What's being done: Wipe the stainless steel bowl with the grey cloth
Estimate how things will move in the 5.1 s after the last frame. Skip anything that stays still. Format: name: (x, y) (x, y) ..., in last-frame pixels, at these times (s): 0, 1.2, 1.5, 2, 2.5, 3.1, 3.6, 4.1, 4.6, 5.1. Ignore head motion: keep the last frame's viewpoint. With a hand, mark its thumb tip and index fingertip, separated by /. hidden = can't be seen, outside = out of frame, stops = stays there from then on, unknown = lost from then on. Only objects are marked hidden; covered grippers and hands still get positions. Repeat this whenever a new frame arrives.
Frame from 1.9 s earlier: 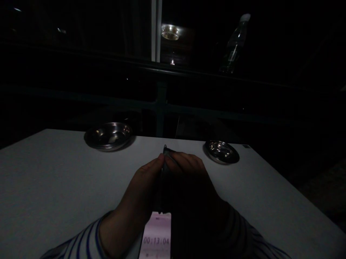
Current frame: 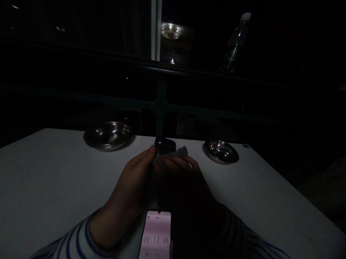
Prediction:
stainless steel bowl: (164, 157) (173, 170) (165, 160) (169, 166) (166, 160) (163, 159) (166, 158) (170, 168) (171, 172) (168, 175)
left hand: (161, 149)/(167, 148) (179, 162)/(183, 170) (163, 153)/(169, 154) (173, 155)/(178, 158) (166, 153)/(171, 155) (163, 151)/(171, 155) (165, 151)/(171, 154) (178, 160)/(176, 169) (176, 162)/(177, 173) (174, 160)/(176, 173)
right hand: (163, 182)/(156, 166) (182, 163)/(177, 148) (162, 183)/(158, 165) (175, 169)/(173, 153) (164, 180)/(163, 159) (160, 188)/(155, 170) (161, 183)/(157, 165) (174, 169)/(171, 156) (176, 168)/(174, 159) (174, 171)/(170, 160)

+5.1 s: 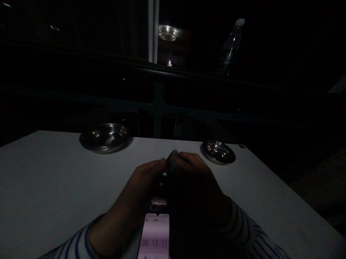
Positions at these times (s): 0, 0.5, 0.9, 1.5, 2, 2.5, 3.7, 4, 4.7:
stainless steel bowl: (166, 177) (163, 167) (167, 159) (167, 166) (167, 167) (167, 159) (171, 164) (172, 171) (174, 171)
grey cloth: (173, 161) (176, 159) (181, 160) (174, 158) (174, 158) (181, 158) (186, 153) (178, 156) (181, 157)
left hand: (172, 162)/(175, 175) (164, 156)/(168, 164) (161, 151)/(165, 156) (168, 157)/(169, 161) (165, 155)/(170, 163) (163, 154)/(166, 159) (171, 160)/(173, 165) (174, 163)/(175, 169) (176, 165)/(177, 168)
right hand: (172, 173)/(169, 162) (158, 189)/(156, 172) (161, 186)/(155, 172) (172, 178)/(170, 159) (170, 178)/(168, 160) (161, 190)/(154, 176) (172, 181)/(167, 163) (175, 174)/(171, 161) (180, 167)/(175, 156)

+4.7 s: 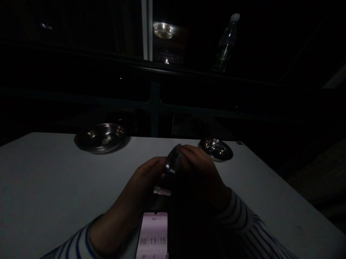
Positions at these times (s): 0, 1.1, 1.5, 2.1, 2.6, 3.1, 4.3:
stainless steel bowl: (170, 170) (165, 177) (163, 173) (162, 159) (162, 167) (167, 174) (163, 175)
grey cloth: (178, 155) (171, 160) (168, 158) (177, 159) (169, 159) (177, 158) (177, 155)
left hand: (172, 164)/(173, 167) (168, 160)/(170, 167) (165, 157)/(168, 164) (157, 152)/(167, 157) (160, 152)/(165, 164) (166, 157)/(166, 171) (164, 156)/(167, 169)
right hand: (176, 166)/(172, 155) (170, 173)/(166, 163) (163, 183)/(160, 164) (156, 186)/(150, 179) (163, 180)/(161, 167) (173, 171)/(170, 158) (165, 181)/(163, 165)

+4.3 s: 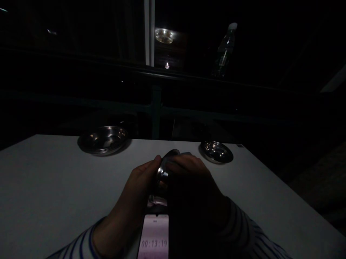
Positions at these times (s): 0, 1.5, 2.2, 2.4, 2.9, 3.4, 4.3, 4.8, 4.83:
stainless steel bowl: (164, 176) (163, 162) (161, 163) (162, 167) (163, 171) (163, 171) (168, 176) (165, 177) (165, 177)
grey cloth: (178, 157) (178, 160) (177, 161) (178, 157) (174, 159) (179, 158) (184, 160) (171, 160) (172, 159)
left hand: (166, 158)/(168, 171) (158, 155)/(167, 162) (156, 155)/(163, 161) (156, 152)/(161, 161) (159, 154)/(162, 165) (161, 155)/(163, 170) (164, 156)/(165, 168) stops
right hand: (166, 182)/(164, 167) (158, 191)/(151, 180) (158, 189)/(152, 180) (165, 184)/(162, 167) (165, 183)/(164, 165) (163, 187)/(160, 171) (187, 159)/(179, 154) (171, 180)/(165, 164) (174, 176)/(168, 161)

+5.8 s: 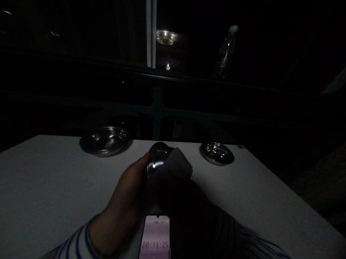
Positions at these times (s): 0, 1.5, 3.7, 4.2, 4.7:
stainless steel bowl: (159, 163) (167, 174) (163, 158) (170, 167) (168, 165)
grey cloth: (176, 165) (179, 158) hidden (184, 156) (185, 160)
left hand: (156, 154)/(164, 159) (156, 152)/(163, 175) (155, 149)/(163, 160) (159, 155)/(164, 174) (160, 156)/(159, 178)
right hand: (160, 195)/(150, 185) (173, 178)/(170, 163) unknown

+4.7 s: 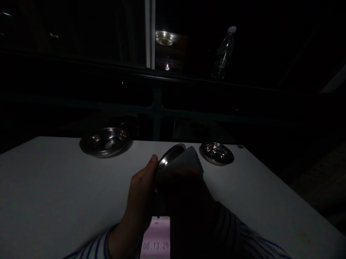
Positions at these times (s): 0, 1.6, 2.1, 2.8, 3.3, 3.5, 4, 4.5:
stainless steel bowl: (168, 165) (172, 174) (166, 173) (169, 173) (171, 173) (169, 174) (161, 163) (159, 159)
grey cloth: (185, 160) (191, 160) (185, 158) (181, 160) (187, 161) (176, 159) stops
left hand: (160, 157)/(160, 179) (153, 159)/(159, 173) (159, 156)/(160, 179) (158, 155)/(161, 177) (157, 156)/(163, 179) (159, 158)/(165, 177) (153, 157)/(166, 164) (153, 151)/(160, 156)
right hand: (159, 195)/(155, 182) (193, 154)/(185, 152) (165, 189)/(159, 178) (181, 171)/(175, 161) (190, 157)/(182, 152) (178, 171)/(172, 160) (159, 197)/(150, 185) (162, 191)/(155, 181)

